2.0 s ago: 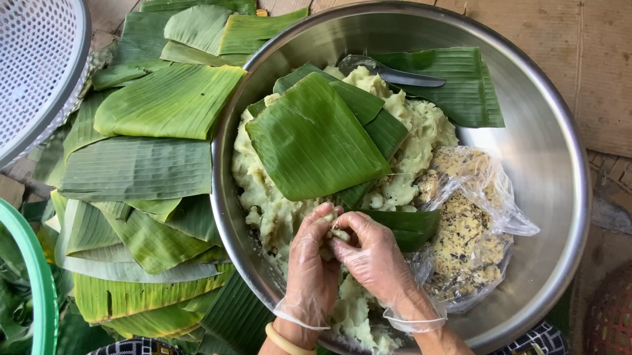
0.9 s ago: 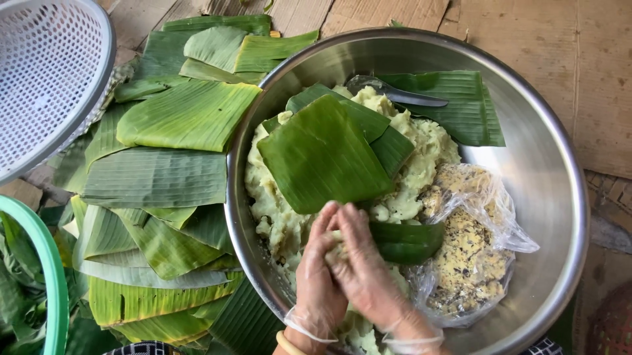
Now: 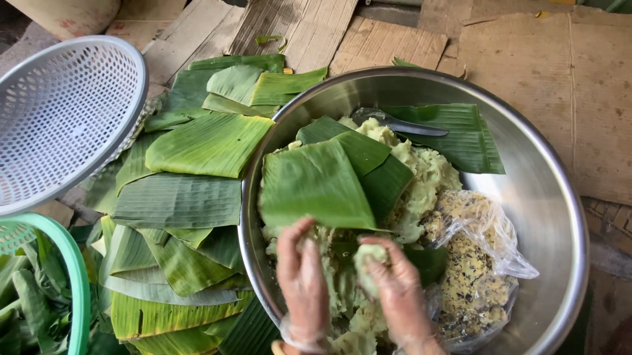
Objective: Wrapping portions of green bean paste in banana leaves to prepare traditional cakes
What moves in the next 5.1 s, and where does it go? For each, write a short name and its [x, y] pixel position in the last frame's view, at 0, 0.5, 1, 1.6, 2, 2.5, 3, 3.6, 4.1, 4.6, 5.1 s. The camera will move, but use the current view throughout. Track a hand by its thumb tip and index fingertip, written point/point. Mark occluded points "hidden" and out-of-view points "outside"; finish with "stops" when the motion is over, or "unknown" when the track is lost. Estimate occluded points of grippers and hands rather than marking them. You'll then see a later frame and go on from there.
small lump of pale green paste: [369, 266] [381, 258] [390, 252] [340, 250] [336, 271] [336, 268] [335, 265] [323, 260] [315, 257] [310, 259] [317, 259]
square glossy green banana leaf piece: [316, 187] [318, 146] [312, 170] [330, 261] [332, 253] [338, 253] [341, 259] [334, 244] [328, 258] [324, 260] [324, 248]
left hand: [314, 243]/[312, 219] [360, 166]/[390, 146] [324, 176]/[327, 158] [317, 241]/[345, 244] [317, 233]/[342, 233] [307, 238]/[327, 237] [313, 233]/[327, 246] [324, 239]/[310, 233] [312, 235]/[329, 240] [304, 235]/[318, 241] [298, 235]/[319, 235]
right hand: [367, 263]/[363, 244] [383, 260]/[383, 225] [385, 257]/[386, 226] [339, 259]/[340, 225] [341, 300]/[331, 245] [341, 321]/[325, 279] [367, 271]/[354, 236] [328, 293]/[336, 245] [398, 267]/[391, 247] [382, 324]/[381, 326] [347, 290]/[323, 254]

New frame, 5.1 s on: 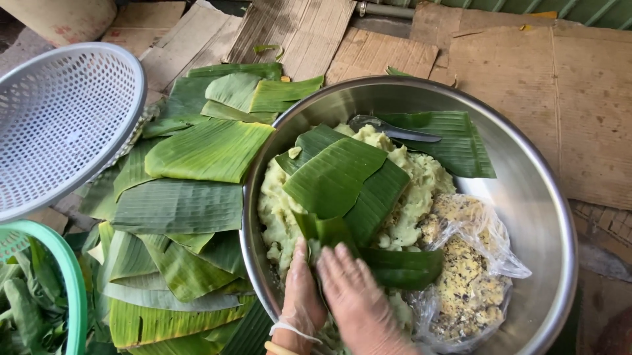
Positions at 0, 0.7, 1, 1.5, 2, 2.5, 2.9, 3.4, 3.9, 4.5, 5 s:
square glossy green banana leaf piece: [324, 251] [338, 257] [338, 256] [338, 260] [338, 254] stops
left hand: [299, 239]/[318, 239] [302, 234]/[328, 240] [305, 239]/[322, 225] [320, 235]/[337, 233] [332, 255]/[336, 226] [334, 253]/[338, 226] [337, 251]/[338, 225] [338, 253]/[341, 228] stops
right hand: [346, 294]/[323, 258] [353, 264]/[366, 226] [340, 275]/[340, 256] [337, 283]/[332, 271] [340, 278]/[337, 258] [334, 275]/[335, 260] [346, 267]/[337, 258] [342, 271]/[339, 259] [342, 273]/[340, 263] [337, 280]/[338, 264] [336, 283]/[340, 270]

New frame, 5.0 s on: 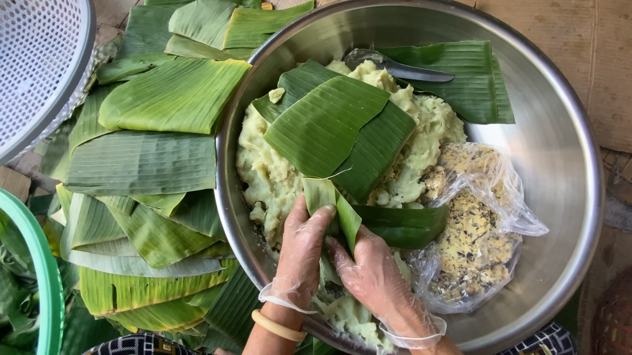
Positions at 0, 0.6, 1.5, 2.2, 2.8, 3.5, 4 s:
square glossy green banana leaf piece: [335, 216] [335, 217] [336, 219] [335, 221] [337, 222] [341, 220] [349, 218]
left hand: [328, 213]/[334, 192] [328, 214]/[334, 191] [331, 214]/[336, 191] [330, 215]/[335, 190] [331, 214]/[336, 189] [333, 212]/[341, 192] [350, 216]/[345, 186]
right hand: [329, 248]/[333, 234] [326, 253]/[329, 230] [327, 257]/[325, 222] [328, 260]/[325, 235] [329, 259]/[324, 236] [337, 239]/[330, 233] [354, 224]/[341, 233]

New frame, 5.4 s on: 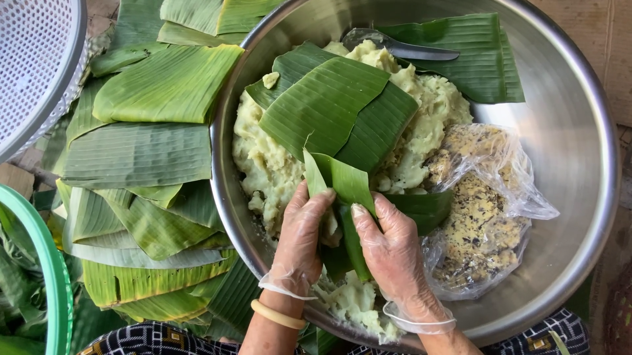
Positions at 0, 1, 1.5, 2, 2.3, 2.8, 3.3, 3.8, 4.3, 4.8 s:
square glossy green banana leaf piece: [344, 209] [333, 203] [334, 201] [335, 200] stops
left hand: [327, 194]/[330, 183] [327, 199]/[328, 168] [328, 198]/[329, 168] [339, 186]/[312, 163] [340, 186]/[311, 164] [338, 185]/[311, 162] [340, 186]/[315, 160] stops
right hand: [356, 215]/[350, 195] [341, 229]/[338, 209] [341, 229]/[343, 218] [341, 223]/[338, 218] [343, 223]/[337, 218] [341, 224]/[335, 206] [339, 227]/[334, 208] [340, 226]/[334, 210] [340, 226]/[336, 217] [339, 225]/[336, 219]

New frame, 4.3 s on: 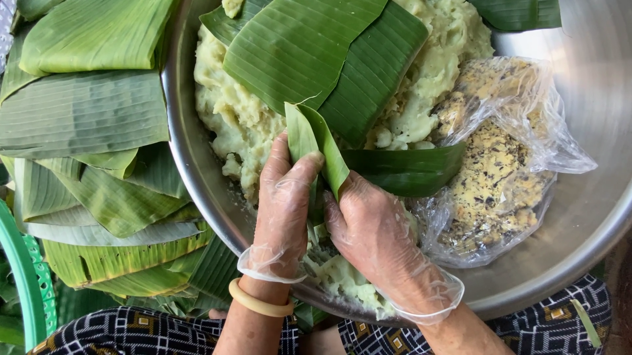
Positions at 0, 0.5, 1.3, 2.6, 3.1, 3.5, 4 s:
left hand: [324, 147]/[295, 116] [326, 147]/[298, 115] [328, 144]/[300, 115] [328, 149]/[311, 113] stops
right hand: [325, 194]/[320, 184] [324, 193]/[321, 186] [329, 193]/[320, 180] [341, 198]/[323, 174] stops

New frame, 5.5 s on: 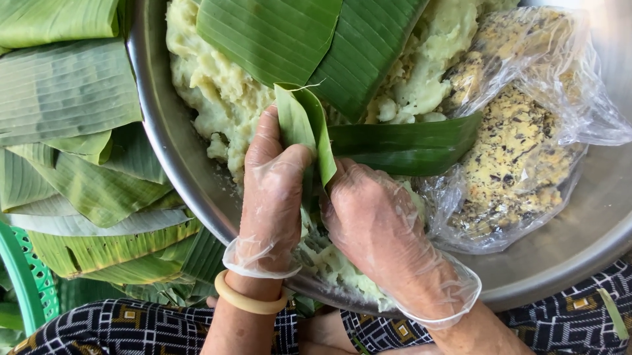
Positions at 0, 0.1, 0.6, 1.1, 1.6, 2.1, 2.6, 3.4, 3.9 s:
small lump of pale green paste: hidden hidden hidden hidden hidden hidden [302, 170] [301, 157] hidden
square glossy green banana leaf piece: [313, 144] [313, 144] [311, 145] [312, 146] [311, 148] [331, 145] [323, 152] [312, 137] [312, 125]
left hand: [303, 158]/[303, 95] [303, 157]/[300, 95] [303, 143]/[303, 93] [303, 139]/[300, 92] [301, 135]/[309, 102] [323, 145]/[305, 108] [277, 121]/[298, 133] [276, 121]/[297, 149] [288, 124]/[336, 122]
right hand: [343, 186]/[321, 159] [331, 195]/[320, 174] [328, 197]/[318, 173] [328, 197]/[324, 184] [327, 183]/[320, 169] [332, 195]/[337, 205] [346, 170]/[333, 151] [306, 194]/[309, 134] [313, 183]/[307, 144]

